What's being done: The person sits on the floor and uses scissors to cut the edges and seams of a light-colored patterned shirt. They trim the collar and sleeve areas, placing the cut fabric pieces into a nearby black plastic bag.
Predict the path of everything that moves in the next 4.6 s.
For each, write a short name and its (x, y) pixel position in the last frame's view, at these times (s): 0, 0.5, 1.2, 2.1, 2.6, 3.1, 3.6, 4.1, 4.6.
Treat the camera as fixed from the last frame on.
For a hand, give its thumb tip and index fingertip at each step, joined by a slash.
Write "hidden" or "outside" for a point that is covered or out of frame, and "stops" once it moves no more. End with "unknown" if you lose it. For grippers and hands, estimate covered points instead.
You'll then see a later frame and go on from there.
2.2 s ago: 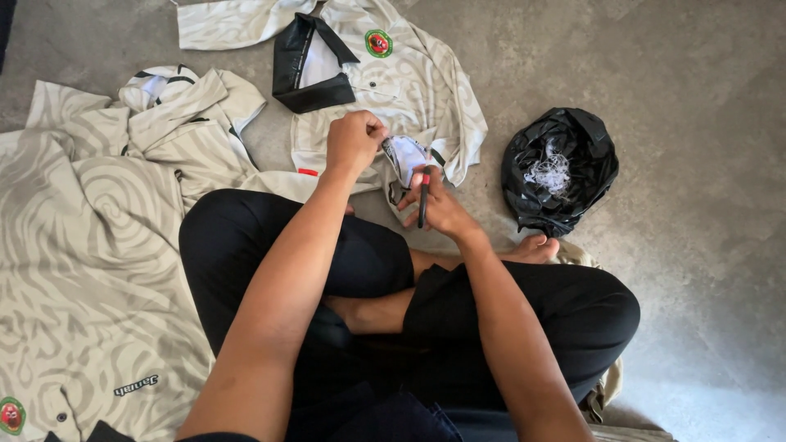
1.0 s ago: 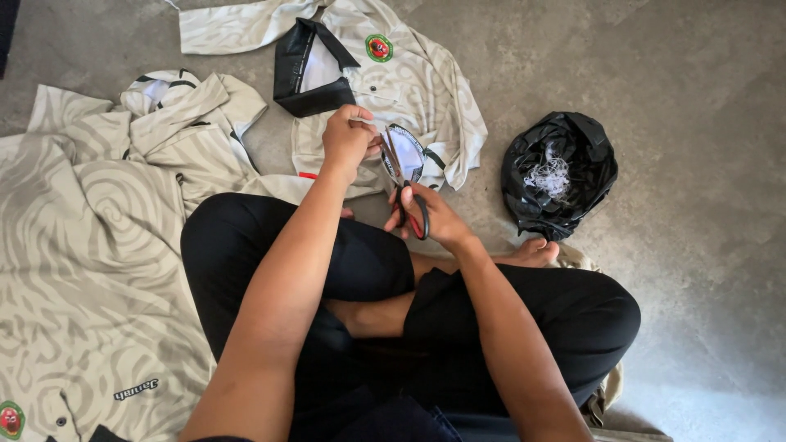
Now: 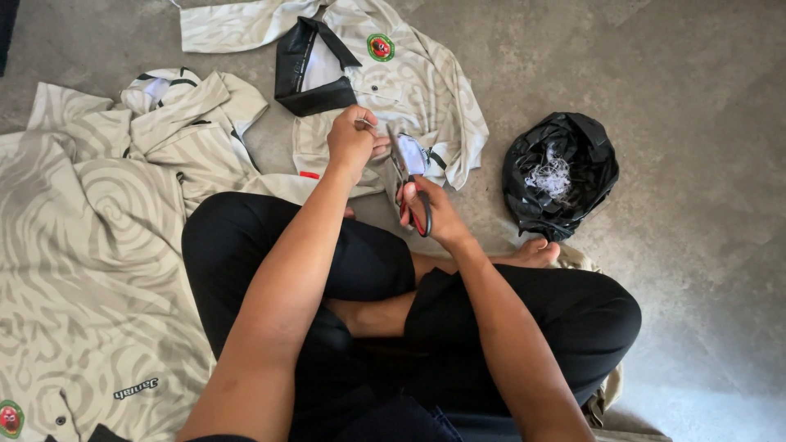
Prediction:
red and black scissors: (409, 184) (448, 195) (420, 169) (426, 177) (416, 184) (424, 179) (416, 180) (425, 176) (427, 173)
left hand: (372, 132)/(378, 125) (413, 122)/(417, 119) (572, 165)/(591, 162) (346, 141)/(351, 136) (384, 134)/(376, 130) (395, 150)/(392, 131) (396, 149)/(392, 134) (410, 168)/(400, 140) (412, 171)/(408, 146)
right hand: (407, 183)/(397, 201) (450, 168)/(440, 183) (460, 191)/(457, 187) (407, 184)/(413, 173) (398, 192)/(409, 186) (412, 184)/(418, 177) (405, 189)/(408, 181) (413, 183)/(414, 182) (413, 182)/(413, 180)

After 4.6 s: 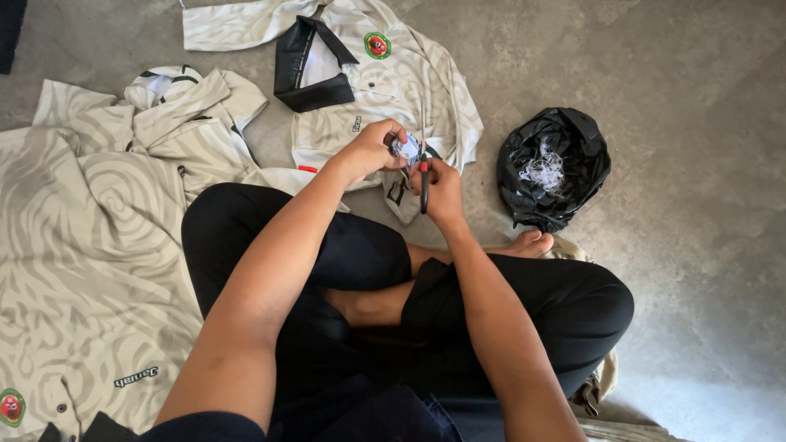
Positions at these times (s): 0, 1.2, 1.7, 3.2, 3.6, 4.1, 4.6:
red and black scissors: (424, 165) (447, 154) (432, 173) (417, 185) (417, 183) (438, 178) (420, 181)
left hand: (409, 163)/(405, 140) (416, 166)/(411, 159) (395, 131)/(395, 128) (389, 129)/(390, 126) (389, 129)/(390, 127) (392, 118)/(393, 117) (550, 157)/(549, 158)
right hand: (410, 173)/(410, 171) (428, 160)/(428, 164) (419, 178)/(424, 186) (421, 205)/(425, 187) (421, 205)/(425, 186) (428, 185)/(435, 183) (440, 190)/(443, 191)

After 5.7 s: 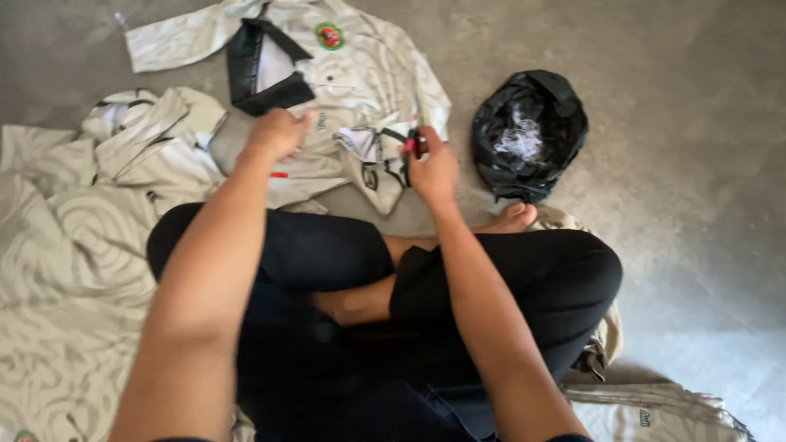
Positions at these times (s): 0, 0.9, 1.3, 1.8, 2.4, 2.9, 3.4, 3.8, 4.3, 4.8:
red and black scissors: (411, 145) (400, 147) (407, 139) (397, 146) (408, 167) (419, 134) (431, 135) (451, 131) (453, 127) (447, 125)
left hand: (314, 117)/(307, 146) (364, 143)/(363, 118) (355, 145)/(365, 122) (358, 170)/(359, 155) (362, 166)/(349, 131) (368, 151)/(366, 145) (353, 144)/(345, 143) (316, 119)/(314, 116) (283, 113)/(280, 112) (370, 144)/(385, 115)
right hand: (409, 147)/(415, 133) (380, 152)/(401, 137) (386, 146)/(405, 130) (386, 157)/(404, 135) (397, 187)/(404, 165) (405, 149)/(424, 134) (427, 144)/(439, 137) (448, 138)/(464, 129) (441, 137)/(472, 121) (434, 137)/(450, 120)

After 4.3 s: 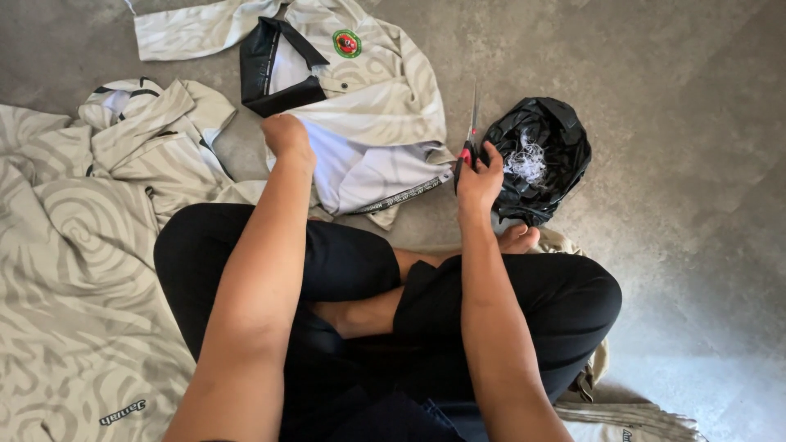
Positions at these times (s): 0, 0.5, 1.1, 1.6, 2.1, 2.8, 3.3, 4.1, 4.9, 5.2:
red and black scissors: (468, 147) (463, 145) (473, 149) (460, 148) (406, 149) (433, 144) (430, 144) (442, 157) (401, 175) (402, 173)
left hand: (294, 117)/(291, 115) (386, 158)/(404, 131) (393, 139)/(399, 125) (385, 120)/(383, 143) (400, 144)/(402, 149) (404, 152)/(403, 138) (412, 164)/(406, 155) (392, 128)/(390, 123) (374, 116)/(374, 117) (375, 115)/(375, 117)
right hand: (456, 157)/(486, 143) (450, 156)/(466, 141) (468, 154)/(477, 152) (454, 157)/(470, 148) (414, 167)/(417, 141) (418, 150)/(428, 139) (414, 152)/(427, 138) (427, 154)/(417, 161) (407, 170)/(381, 200) (408, 169)/(381, 197)

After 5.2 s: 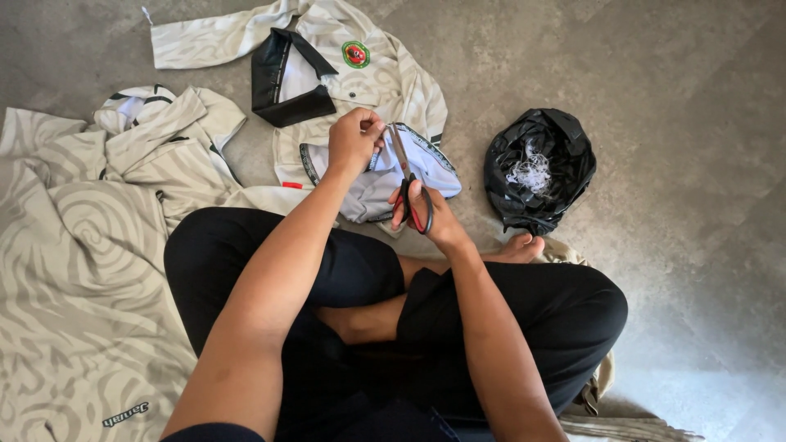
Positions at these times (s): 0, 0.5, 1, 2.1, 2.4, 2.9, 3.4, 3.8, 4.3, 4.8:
red and black scissors: (408, 179) (410, 178) (413, 177) (406, 180) (410, 178) (444, 167) (436, 169) (441, 163) (444, 164) (426, 168)
left hand: (382, 123)/(381, 125) (387, 125)/(387, 128) (385, 128)/(386, 130) (383, 122)/(383, 124) (382, 122)/(383, 124) (387, 129)/(386, 123) (556, 161)/(546, 163) (567, 149)/(581, 145) (379, 100)/(383, 102) (384, 124)/(386, 132)
right hand: (414, 176)/(386, 203) (412, 177)/(393, 201) (413, 175)/(397, 198) (410, 177)/(385, 205) (417, 173)/(392, 201) (447, 160)/(421, 179) (451, 177)/(448, 185) (445, 182)/(439, 180) (428, 165)/(431, 170) (409, 173)/(409, 157)

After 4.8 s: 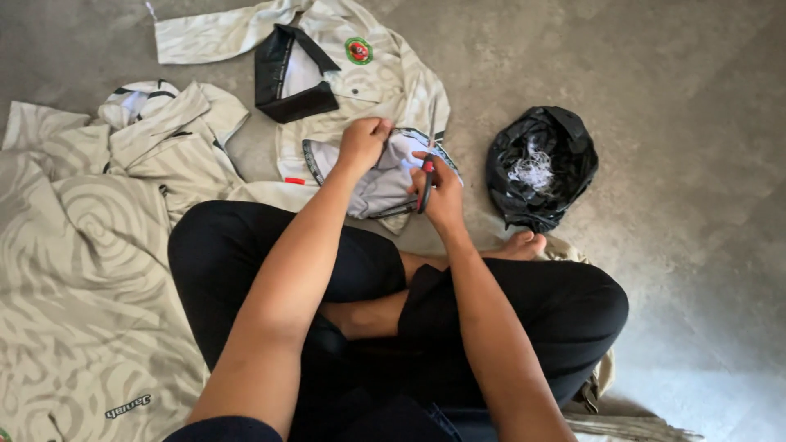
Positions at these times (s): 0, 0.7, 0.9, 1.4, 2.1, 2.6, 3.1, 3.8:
red and black scissors: (429, 166) (431, 156) (436, 156) (493, 159) (469, 150) (473, 150) (492, 150) (483, 152)
left hand: (387, 121)/(389, 130) (409, 148)/(408, 136) (403, 146)/(403, 136) (404, 140)/(400, 131) (364, 111)/(370, 104) (371, 104)/(369, 95) (356, 103)/(354, 95) (365, 108)/(354, 99)
right hand: (412, 170)/(412, 154) (416, 163)/(410, 156) (421, 162)/(414, 156) (475, 158)/(476, 156) (453, 162)/(463, 152) (460, 160)/(469, 146) (465, 156)/(480, 142) (461, 160)/(485, 148)

